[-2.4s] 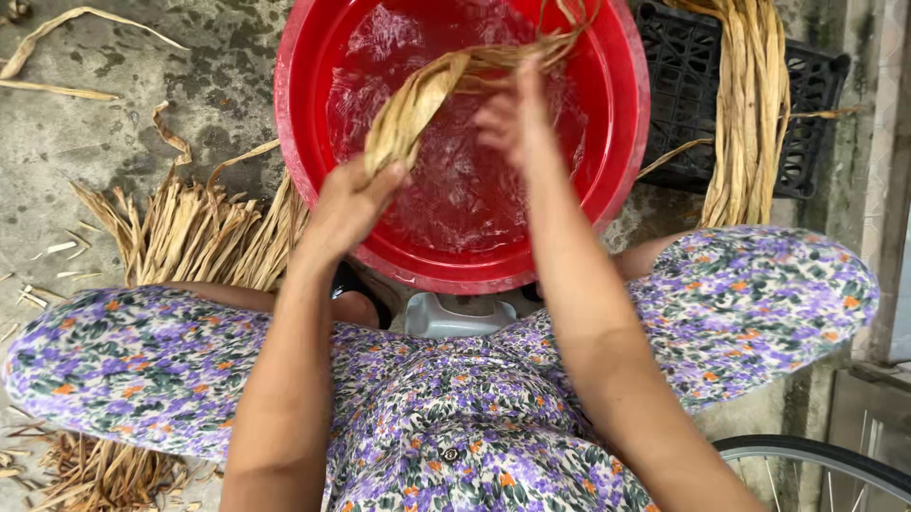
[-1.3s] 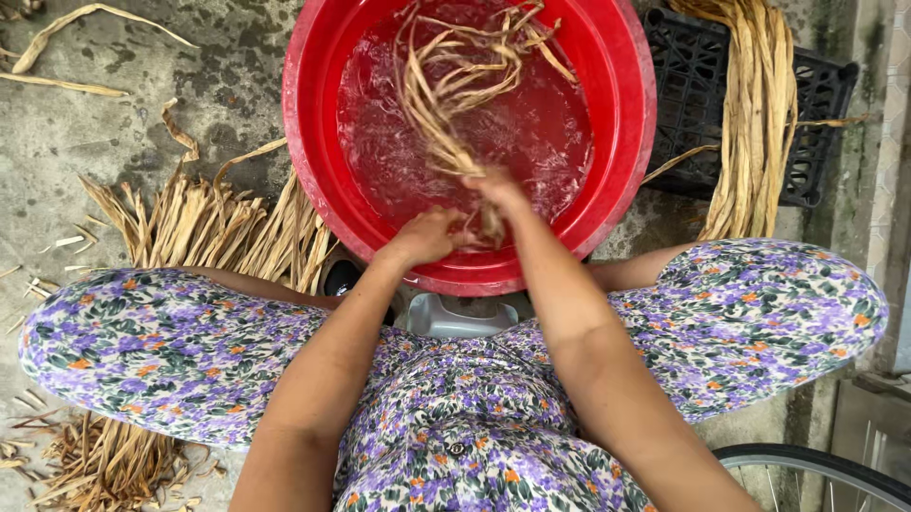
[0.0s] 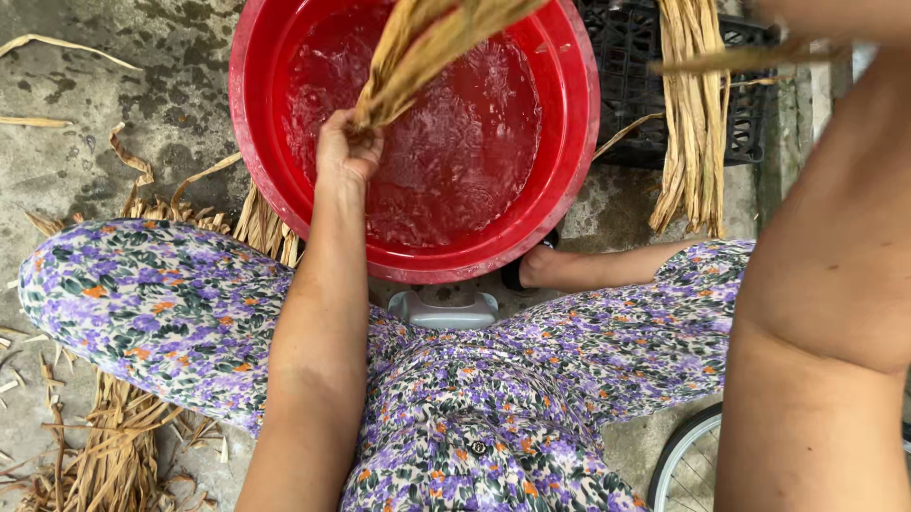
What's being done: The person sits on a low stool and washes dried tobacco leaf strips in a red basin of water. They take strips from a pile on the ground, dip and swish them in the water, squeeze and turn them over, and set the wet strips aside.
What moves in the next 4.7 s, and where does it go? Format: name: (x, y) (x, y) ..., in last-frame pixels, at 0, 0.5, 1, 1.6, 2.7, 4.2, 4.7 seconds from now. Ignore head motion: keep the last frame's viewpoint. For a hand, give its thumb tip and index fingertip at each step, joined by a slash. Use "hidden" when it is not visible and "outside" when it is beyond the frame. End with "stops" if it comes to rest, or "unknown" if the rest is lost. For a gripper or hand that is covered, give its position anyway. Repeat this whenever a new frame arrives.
bundle of tan tobacco leaf strips: (424, 46) (408, 35) (575, 91) (724, 141) hidden hidden hidden
bundle of long tan tobacco leaf strips: hidden hidden hidden hidden hidden (267, 258) (173, 175)
left hand: (360, 111)/(361, 110) (335, 153)/(332, 145) (338, 153)/(318, 148) (344, 160)/(334, 151) unknown
right hand: (625, 62)/(604, 50) (527, 195)/(516, 194) (611, 155)/(600, 158) (730, 166)/(738, 166) (562, 76)/(540, 29) (556, 111)/(541, 69) (549, 83)/(538, 40)

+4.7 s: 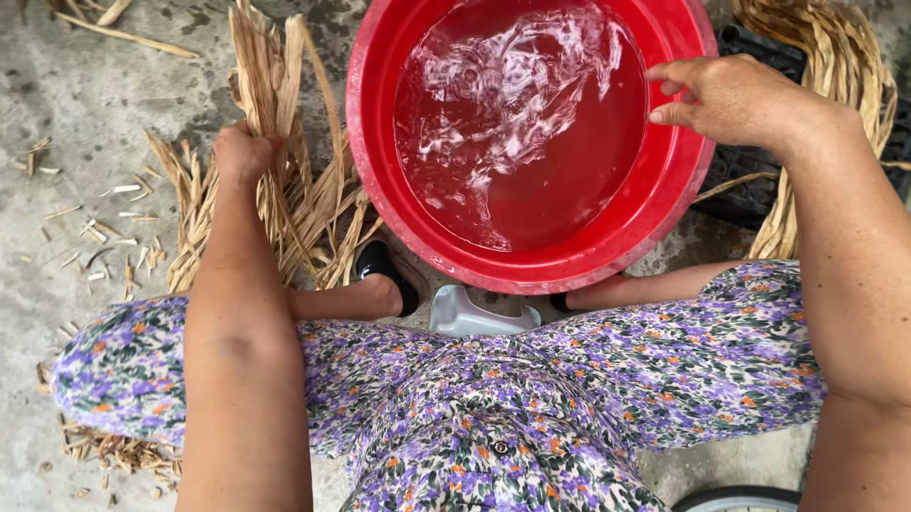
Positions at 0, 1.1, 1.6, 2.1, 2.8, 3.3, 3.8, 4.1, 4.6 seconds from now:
bundle of long tan tobacco leaf strips: (268, 121) (376, 145) (399, 142) (457, 27) (505, 100) (469, 102) (450, 101) (441, 94) (471, 73)
left hand: (285, 136)/(265, 131) (369, 202)/(366, 191) (367, 218)/(353, 206) (279, 258)/(258, 235) (414, 160)/(405, 141) (495, 183)/(485, 177) (491, 186)/(474, 176) (482, 175)/(469, 180) (503, 138)/(509, 156)
right hand: (656, 118)/(656, 71) (353, 166)/(357, 143) (388, 117)/(374, 128) outside (523, 110)/(526, 106) (498, 156)/(493, 149) (580, 44)/outside (556, 129)/(559, 137) (489, 187)/(496, 174)

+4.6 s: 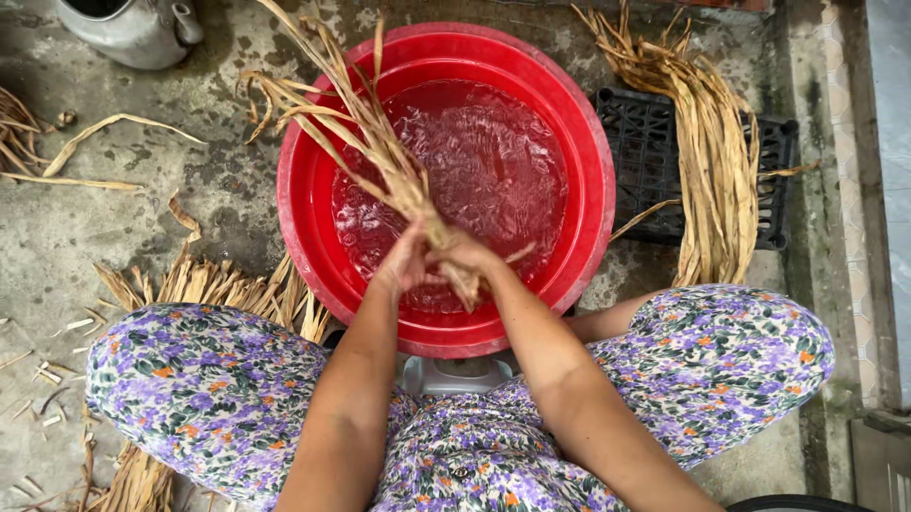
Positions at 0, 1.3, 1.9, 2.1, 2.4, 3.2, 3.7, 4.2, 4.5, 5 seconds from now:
bundle of long tan tobacco leaf strips: (391, 159) (456, 158) (462, 82) (448, 102) (439, 162) (430, 151) (414, 161) (421, 163) (409, 170) (422, 171)
left hand: (424, 210)/(439, 221) (481, 248)/(477, 260) (457, 214)/(440, 166) (449, 207)/(438, 180) (419, 231)/(400, 222) (434, 253)/(437, 229) (438, 276)/(437, 255) (446, 253)/(442, 240) (451, 259)/(449, 263) (460, 275)/(460, 284)
right hand: (428, 251)/(435, 237) (445, 196)/(440, 201) outside outside (498, 205)/(505, 204) (455, 220)/(450, 215) (433, 233)/(432, 228) (461, 215)/(452, 219) (479, 202)/(469, 204) (483, 209)/(474, 213)

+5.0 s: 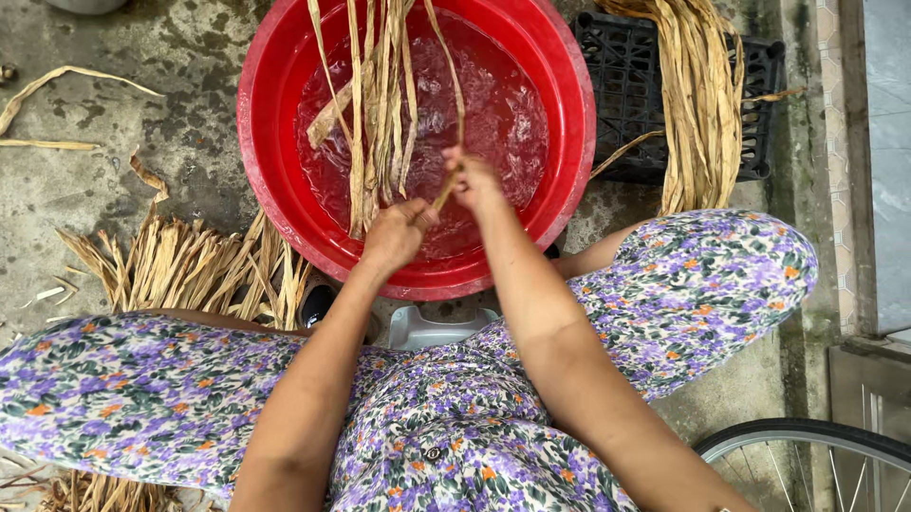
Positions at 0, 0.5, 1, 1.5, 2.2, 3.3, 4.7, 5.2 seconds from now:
bundle of long tan tobacco leaf strips: (382, 107) (373, 102) (371, 118) (384, 111) (388, 113) (371, 113) (360, 132) (346, 129)
left hand: (428, 216)/(430, 226) (373, 203)/(373, 208) (308, 178)/(330, 186) (360, 197)/(371, 215) (388, 206)/(389, 202) (403, 197)/(410, 208) (314, 150)/(327, 138) (52, 173)/(52, 129)
right hand: (453, 150)/(444, 155) (409, 141)/(393, 148) (535, 96)/(507, 96) (460, 134)/(452, 133) (420, 168)/(421, 179) (398, 186)/(399, 198) (534, 132)/(515, 134) (432, 157)/(431, 145)

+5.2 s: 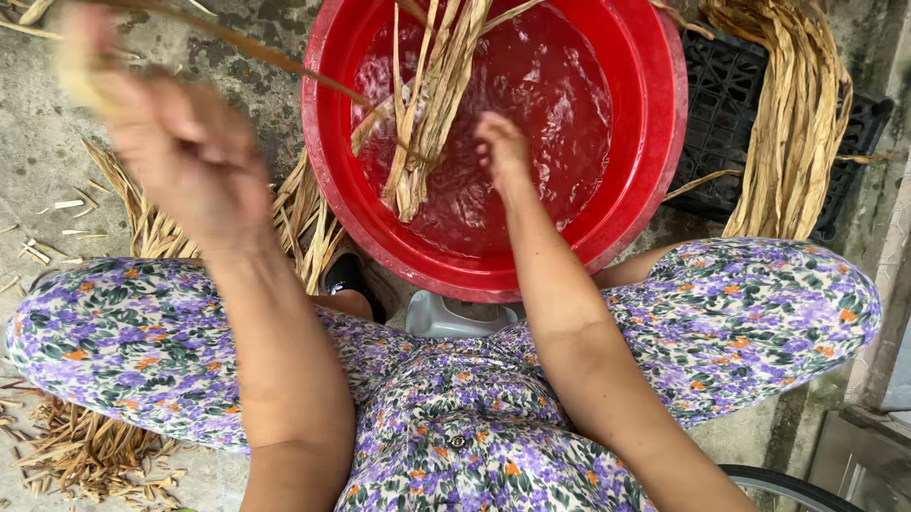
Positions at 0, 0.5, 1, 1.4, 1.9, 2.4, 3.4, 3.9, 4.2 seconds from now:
left hand: (139, 93)/(142, 43) (419, 118)/(438, 127) (446, 165)/(454, 159) (455, 186)/(451, 193) (397, 168)/(403, 176) (442, 164)/(446, 189) (445, 163)/(455, 161) (448, 163)/(451, 164) (459, 183)/(457, 201)
right hand: (486, 130)/(488, 117) (446, 124)/(452, 120) (479, 149)/(471, 151) (462, 144)/(452, 157) (558, 106)/(525, 121) (521, 113)/(511, 112) (521, 150)/(514, 158) (474, 128)/(459, 139) (501, 130)/(487, 136)

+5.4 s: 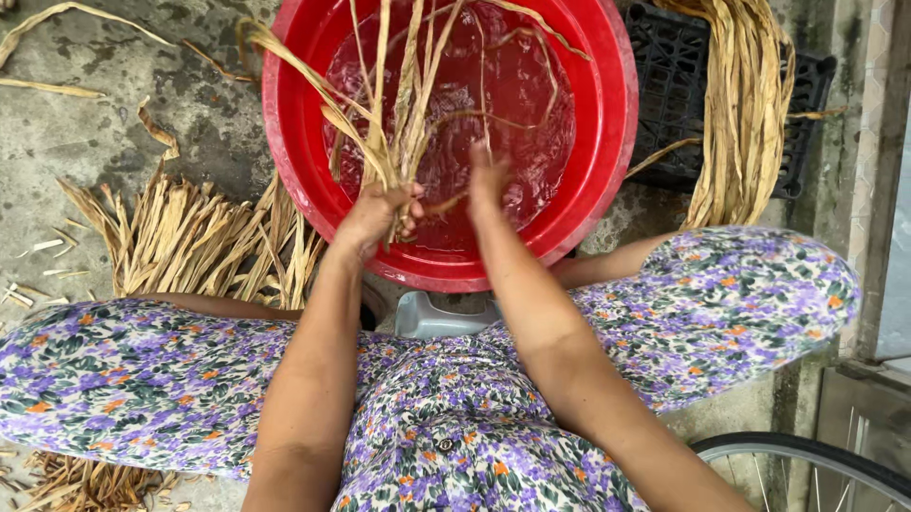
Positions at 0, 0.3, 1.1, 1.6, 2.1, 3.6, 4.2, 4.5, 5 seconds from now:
bundle of long tan tobacco leaf strips: (396, 121) (383, 127) (407, 131) (353, 120) (302, 121) (386, 104) (391, 123) (407, 128) (389, 122)
left hand: (410, 184)/(423, 193) (375, 174)/(381, 180) (437, 194)/(438, 196) (340, 167)/(352, 175) (287, 118)/(308, 105) (416, 182)/(419, 184) (420, 191)/(423, 208) (450, 214)/(453, 224) (416, 185)/(417, 205)
right hand: (481, 139)/(497, 135) (501, 143)/(493, 138) (552, 83)/(534, 78) (558, 113)/(544, 106) (427, 135)/(441, 129) (435, 157)/(428, 159) (457, 134)/(447, 134) (468, 154)/(462, 143) (418, 149)/(406, 156)

